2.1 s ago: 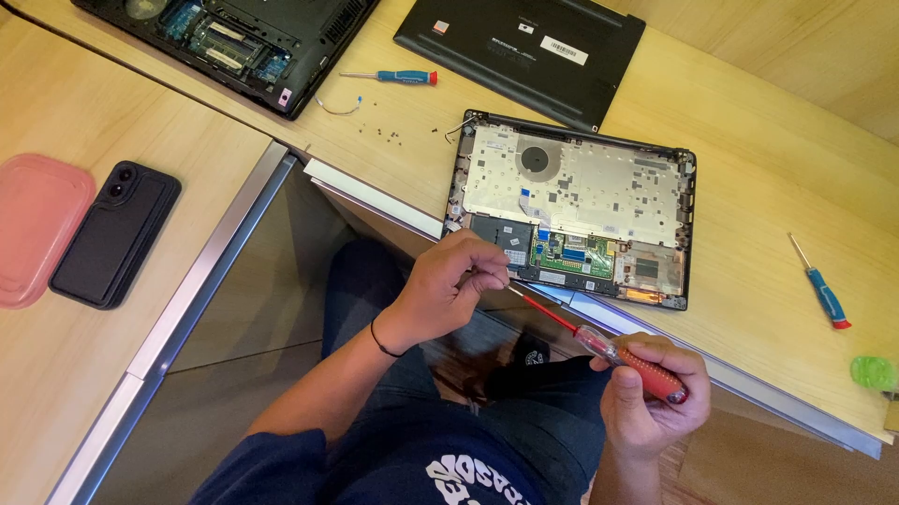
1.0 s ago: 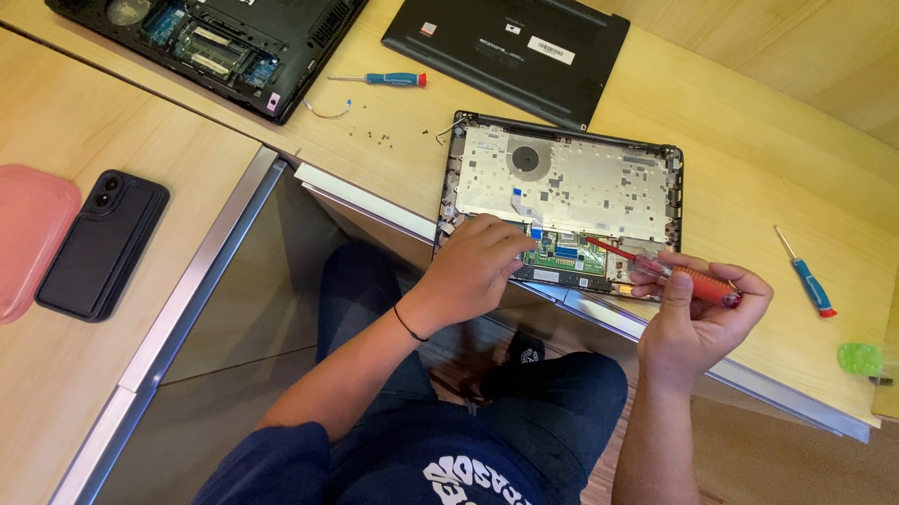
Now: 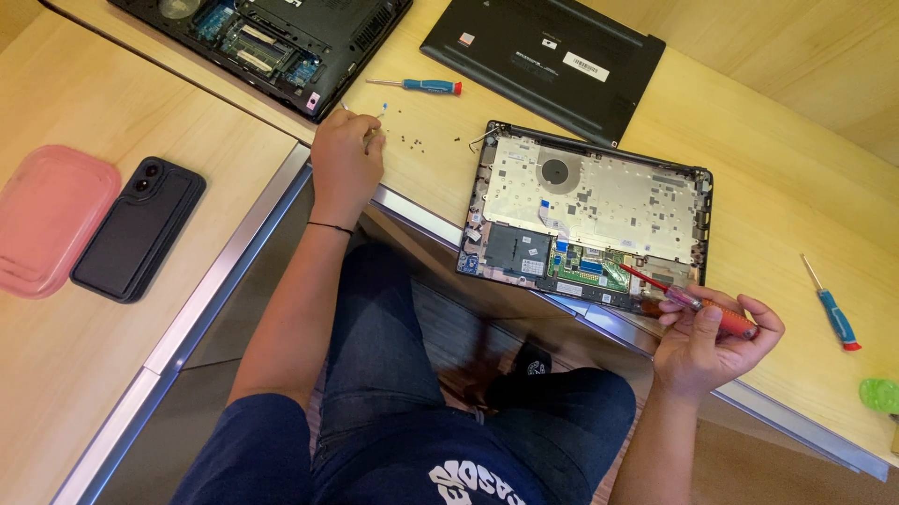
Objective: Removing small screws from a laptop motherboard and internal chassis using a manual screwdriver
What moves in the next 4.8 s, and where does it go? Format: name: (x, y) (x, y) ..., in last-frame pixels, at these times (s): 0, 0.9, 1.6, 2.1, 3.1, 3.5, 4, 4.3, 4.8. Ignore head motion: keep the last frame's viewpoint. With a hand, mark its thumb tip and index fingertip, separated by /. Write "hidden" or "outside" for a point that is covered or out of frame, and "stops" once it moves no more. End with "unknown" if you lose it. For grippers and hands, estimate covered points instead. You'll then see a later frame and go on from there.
left hand: (379, 138)/(379, 128) (522, 236)/(524, 237) (585, 237)/(587, 237) (575, 243)/(586, 243) (577, 232)/(586, 232) (572, 231)/(590, 224) (582, 237)/(585, 232) (575, 226)/(580, 227) (583, 224)/(593, 223)
right hand: (713, 301)/(742, 309) (723, 293)/(756, 299) (729, 309)/(759, 303) (721, 307)/(750, 302) (719, 309)/(747, 303) (718, 310)/(745, 304) (716, 310)/(744, 304) (714, 308)/(743, 303) (726, 294)/(756, 293)

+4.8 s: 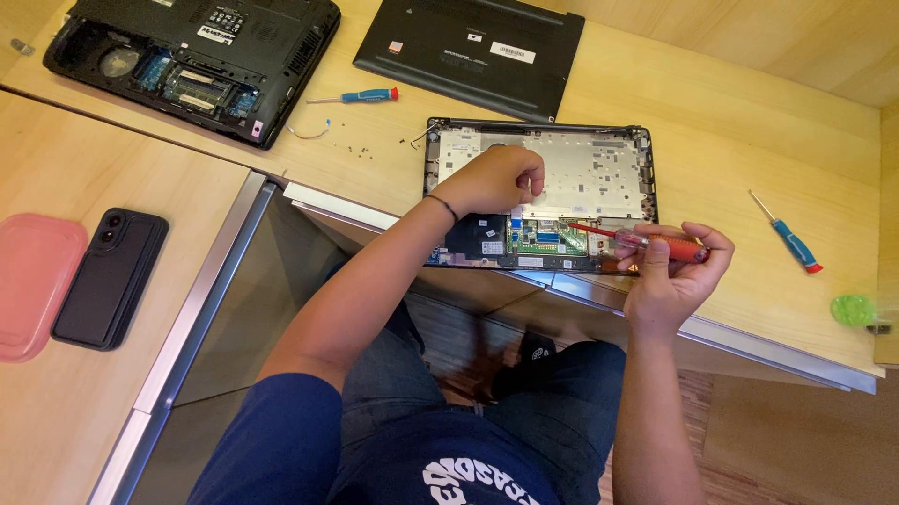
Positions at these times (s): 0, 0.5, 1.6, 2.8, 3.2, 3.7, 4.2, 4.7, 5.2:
red-handled screwdriver: (641, 241) (611, 214) (582, 182) (565, 189) (569, 186) (563, 182) (562, 180) (562, 184) (561, 190)
left hand: (526, 198)/(535, 195) (512, 216)/(528, 215) (570, 203)/(571, 172) (567, 202)/(567, 187) (573, 202)/(568, 186) (547, 198)/(560, 188) (553, 194)/(565, 178) (565, 202)/(563, 180) (569, 214)/(573, 191)
right hand: (662, 237)/(691, 231) (632, 206)/(656, 198) (566, 173)/(597, 165) (576, 188)/(579, 178) (556, 194)/(585, 174) (560, 182)/(579, 178) (586, 180)/(549, 157) (623, 181)/(570, 179) (550, 149)/(613, 180)

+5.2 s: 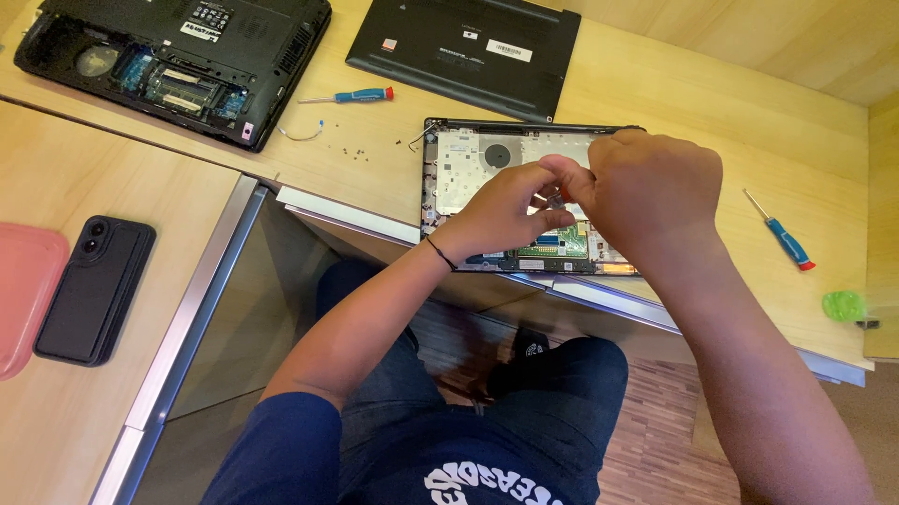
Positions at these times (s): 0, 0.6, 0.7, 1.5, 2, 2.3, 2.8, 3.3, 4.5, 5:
red-handled screwdriver: (565, 196) (564, 196) (565, 190) (558, 188) (564, 200) (708, 178) (731, 204) (724, 207) (631, 280) (639, 267)
tiny screw: hidden hidden hidden hidden hidden hidden hidden hidden (518, 238) (519, 219)
left hand: (573, 220)/(577, 197) (576, 223)/(571, 201) (577, 216)/(568, 192) (566, 196)/(570, 194) (487, 185)/(500, 171) (300, 166)/(306, 161) (323, 160)/(322, 146) (317, 144)/(321, 151) (505, 239)/(511, 236) (511, 228)/(519, 214)
right hand: (554, 155)/(616, 186) (619, 185)/(604, 198) (617, 183)/(611, 190) (590, 201)/(588, 183) (584, 208)/(586, 196) (724, 187)/(718, 178) (746, 232)/(750, 215) (738, 231)/(741, 217) (685, 317)/(695, 284) (690, 300)/(703, 275)

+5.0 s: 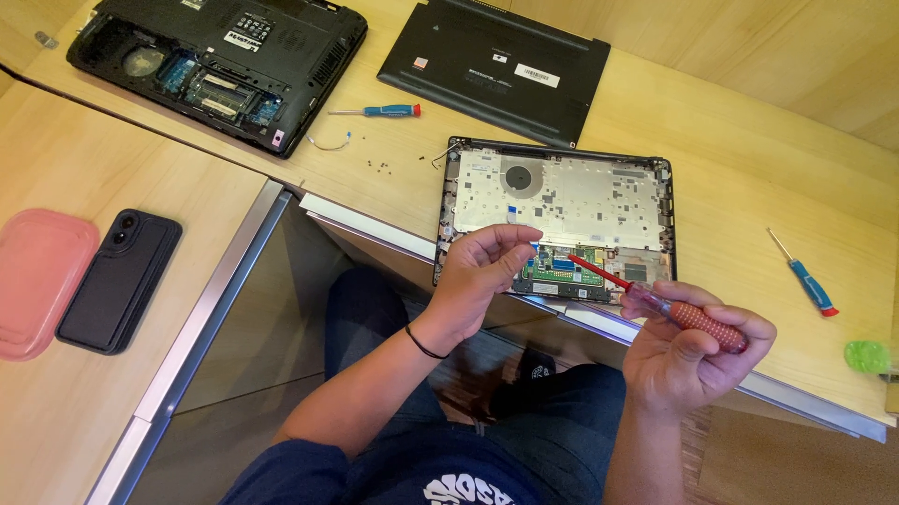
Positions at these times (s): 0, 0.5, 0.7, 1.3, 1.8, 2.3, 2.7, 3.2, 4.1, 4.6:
red-handled screwdriver: (657, 302) (676, 264) (703, 262) (728, 285) (724, 284) (675, 273) (675, 273) (689, 317) (676, 333) (668, 299)
tiny screw: (538, 243) hidden hidden hidden hidden hidden (586, 239) (593, 247) (588, 252) hidden
left hand: (529, 252)/(538, 238) (541, 279)/(550, 267) (540, 282)/(548, 267) (540, 280)/(548, 266) (541, 279)/(556, 266) (582, 251)/(591, 236) (580, 244)/(585, 237) (584, 237)/(589, 242) (580, 242)/(593, 252) (547, 202)/(570, 202)
right hand: (709, 341)/(723, 315) (709, 255)/(720, 261) (746, 254)/(757, 266) (768, 275)/(776, 287) (777, 283)/(780, 290) (736, 277)/(731, 275) (737, 281)/(731, 277) (737, 359)/(762, 343) (710, 388)/(744, 370) (707, 332)/(726, 320)

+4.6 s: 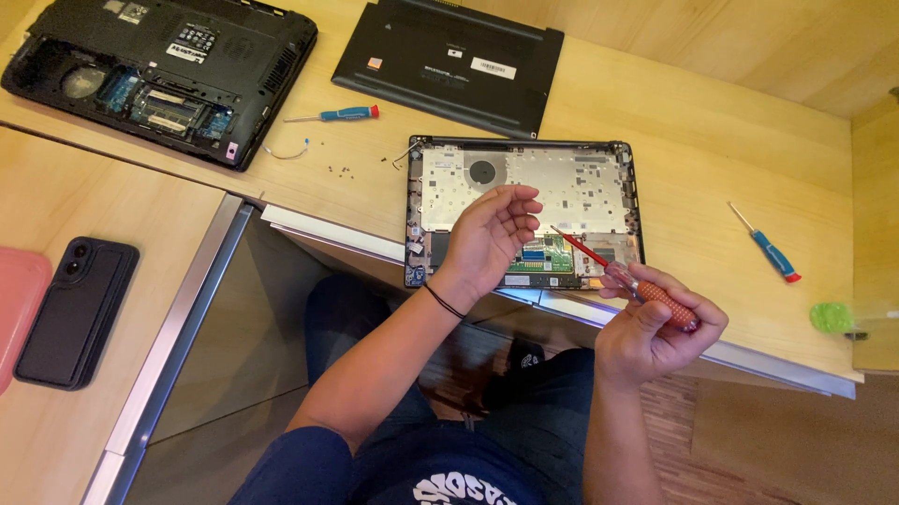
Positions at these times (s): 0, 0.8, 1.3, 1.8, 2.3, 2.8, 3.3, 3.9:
red-handled screwdriver: (628, 281) (658, 289) (663, 290) (653, 283) (650, 284) (651, 293) (646, 298) (638, 281)
tiny screw: hidden hidden hidden (568, 248) (563, 247) (565, 250) (560, 250) (559, 232)
left hand: (508, 194)/(529, 192) (538, 261)/(553, 256) (550, 263)/(566, 245) (564, 255)/(566, 242) (556, 248)/(561, 242) (553, 247)/(563, 244) (551, 248)/(561, 240) (552, 240)/(559, 227)
right hand: (666, 310)/(684, 295) (692, 288)/(705, 293) (709, 295)/(717, 298) (704, 291)/(709, 293) (703, 296)/(710, 295) (704, 307)/(711, 308) (699, 319)/(707, 315) (681, 308)/(692, 297)

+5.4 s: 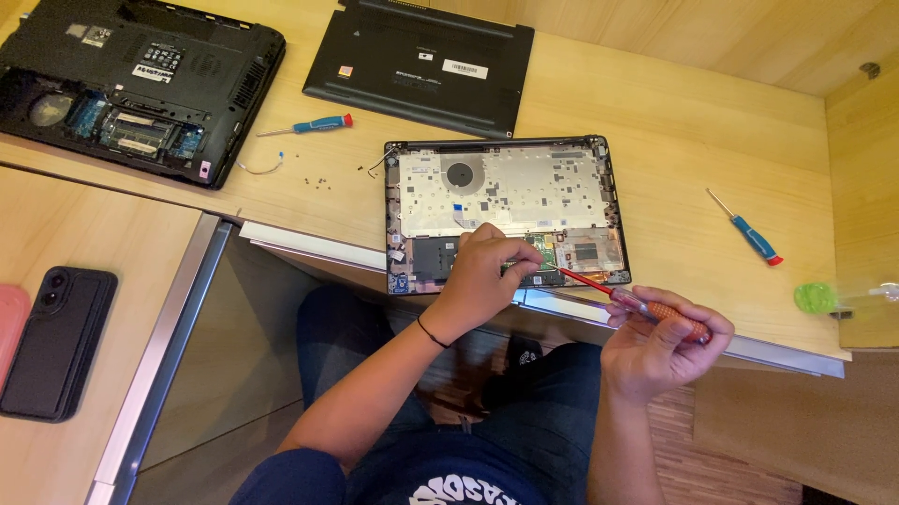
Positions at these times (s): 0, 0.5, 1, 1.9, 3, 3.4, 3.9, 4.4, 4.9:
red-handled screwdriver: (632, 303) (622, 344) (622, 344) (624, 344) (633, 265) (582, 267) (577, 263) (609, 257) (628, 262)
left hand: (533, 264)/(537, 262) (525, 265)/(530, 263) (528, 266)/(530, 265) (534, 272)/(532, 267) (527, 238)/(536, 228) (483, 241)/(494, 233) (486, 246)/(494, 236) (491, 248)/(500, 238) (509, 237)/(518, 233)
right hand: (693, 323)/(694, 312) (671, 404)/(695, 382) (670, 404)/(694, 382) (671, 404)/(694, 382) (677, 272)/(683, 267) (614, 275)/(624, 269) (607, 265)/(617, 261) (646, 264)/(653, 260) (678, 272)/(682, 267)

